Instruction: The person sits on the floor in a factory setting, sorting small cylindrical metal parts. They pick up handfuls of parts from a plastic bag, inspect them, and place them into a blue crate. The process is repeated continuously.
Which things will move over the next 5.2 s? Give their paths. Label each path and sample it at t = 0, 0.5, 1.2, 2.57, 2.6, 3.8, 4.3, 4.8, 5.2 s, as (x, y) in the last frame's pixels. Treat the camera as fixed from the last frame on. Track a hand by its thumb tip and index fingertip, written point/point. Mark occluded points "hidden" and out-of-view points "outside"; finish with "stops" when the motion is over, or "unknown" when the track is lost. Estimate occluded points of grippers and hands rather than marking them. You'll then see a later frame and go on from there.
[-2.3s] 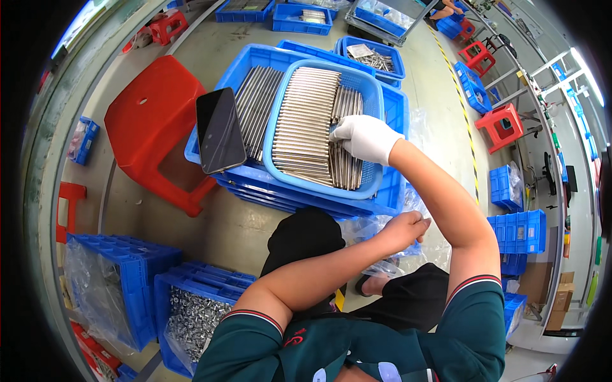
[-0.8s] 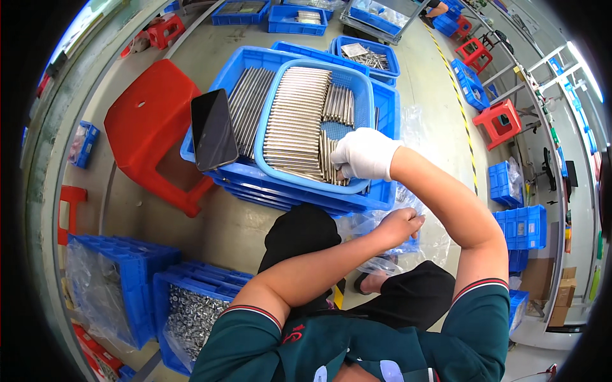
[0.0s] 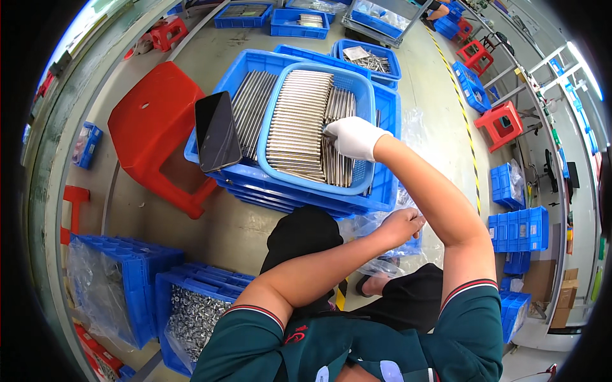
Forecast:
left hand: (424, 220)/(421, 229) (423, 220)/(416, 230) (419, 219)/(415, 227) (411, 234)/(408, 240) (411, 234)/(407, 241) (416, 241)/(411, 249) stops
right hand: (342, 141)/(331, 137) (397, 115)/(392, 105) (401, 235)/(401, 234) (387, 216)/(385, 222) (387, 216)/(385, 222) (388, 233)/(388, 234) (390, 238)/(389, 240) stops

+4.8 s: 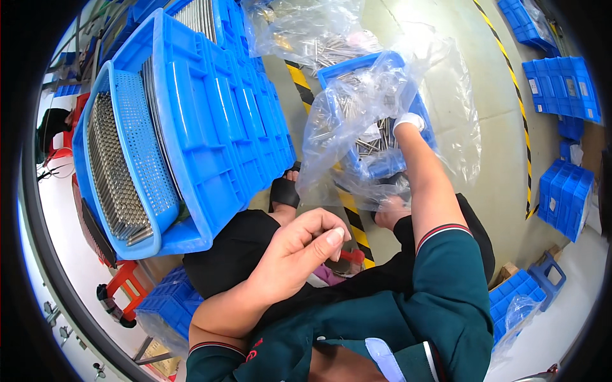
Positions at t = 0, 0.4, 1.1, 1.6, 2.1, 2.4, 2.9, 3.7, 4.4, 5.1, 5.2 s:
handful of shiny steel rods: hidden hidden (394, 136) (369, 230) (330, 210) (327, 200) (322, 198) (334, 205) (355, 196) (333, 214) (333, 212)
left hand: (341, 233)/(347, 238) (338, 231)/(345, 237) (309, 210)/(324, 217) (265, 193)/(288, 203) (267, 203)/(289, 209) (281, 198)/(294, 200) (281, 199)/(294, 194) (291, 204)/(302, 208) (276, 208)/(288, 197) (305, 215)/(312, 205) (301, 211)/(306, 202)
right hand: (401, 130)/(403, 127) (401, 134)/(402, 132) (398, 148)/(398, 151) (366, 249)/(367, 241) (333, 228)/(345, 214) (334, 219)/(346, 207) (329, 219)/(339, 202) (340, 222)/(352, 205) (360, 219)/(374, 202) (341, 233)/(355, 215) (343, 231)/(356, 213)

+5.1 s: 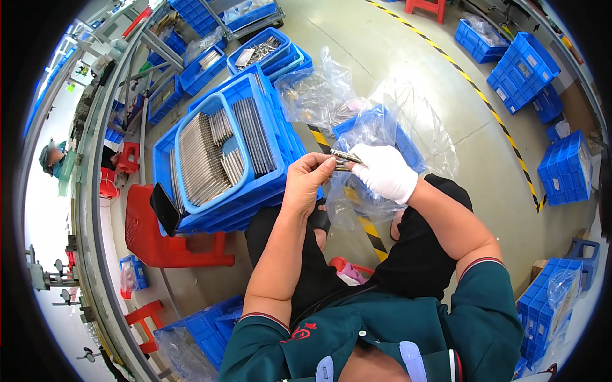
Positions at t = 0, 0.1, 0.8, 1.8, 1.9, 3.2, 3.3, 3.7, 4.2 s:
handful of shiny steel rods: (345, 159) (345, 159) (349, 164) (348, 169) (347, 168) (345, 172) (346, 169) (350, 168) (348, 179)
right hand: (351, 166)/(357, 162) (351, 165)/(358, 161) (352, 170)/(359, 178) (346, 170)/(357, 179) (345, 170)/(356, 175) (346, 173)/(353, 177) (345, 169)/(353, 175) (347, 169)/(358, 179) (345, 179)/(357, 186)

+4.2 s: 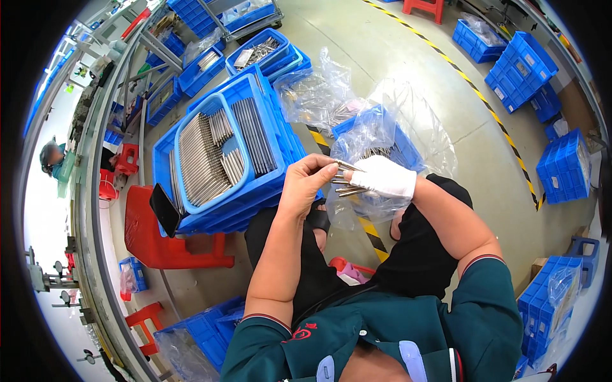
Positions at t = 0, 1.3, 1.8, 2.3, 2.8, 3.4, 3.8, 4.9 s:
handful of shiny steel rods: (348, 179) (341, 171) (347, 175) (352, 150) (349, 152) (348, 184) (335, 167) (354, 147)
left hand: (335, 166)/(336, 165) (318, 147)/(329, 152) (340, 143)/(350, 153) (345, 144)/(358, 133) (327, 139)/(336, 146) (343, 145)/(341, 151) (320, 135)/(324, 142) (325, 150)/(331, 151)
right hand: (345, 178)/(357, 185) (344, 183)/(351, 190) (341, 188)/(351, 192) (339, 126)/(343, 129) (350, 126)/(340, 140) (343, 175)/(336, 186) (338, 174)/(339, 182) (354, 154)/(357, 160)

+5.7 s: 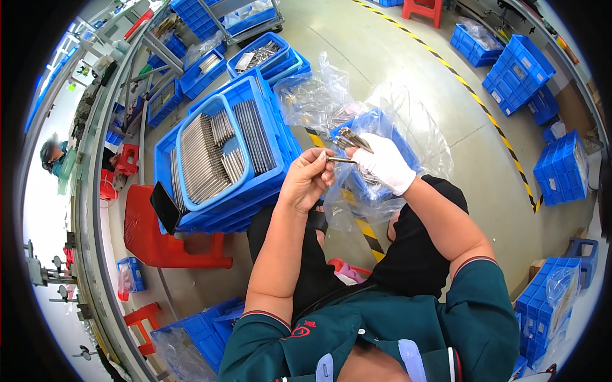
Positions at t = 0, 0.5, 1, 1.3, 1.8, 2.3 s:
handful of shiny steel rods: (351, 146) (351, 146) (347, 154) (345, 155) (343, 155) (345, 161)
right hand: (350, 152)/(354, 154) (351, 153)/(354, 155) (348, 159)/(354, 163) (346, 160)/(355, 162) (345, 161)/(355, 161) (346, 166)/(353, 174)

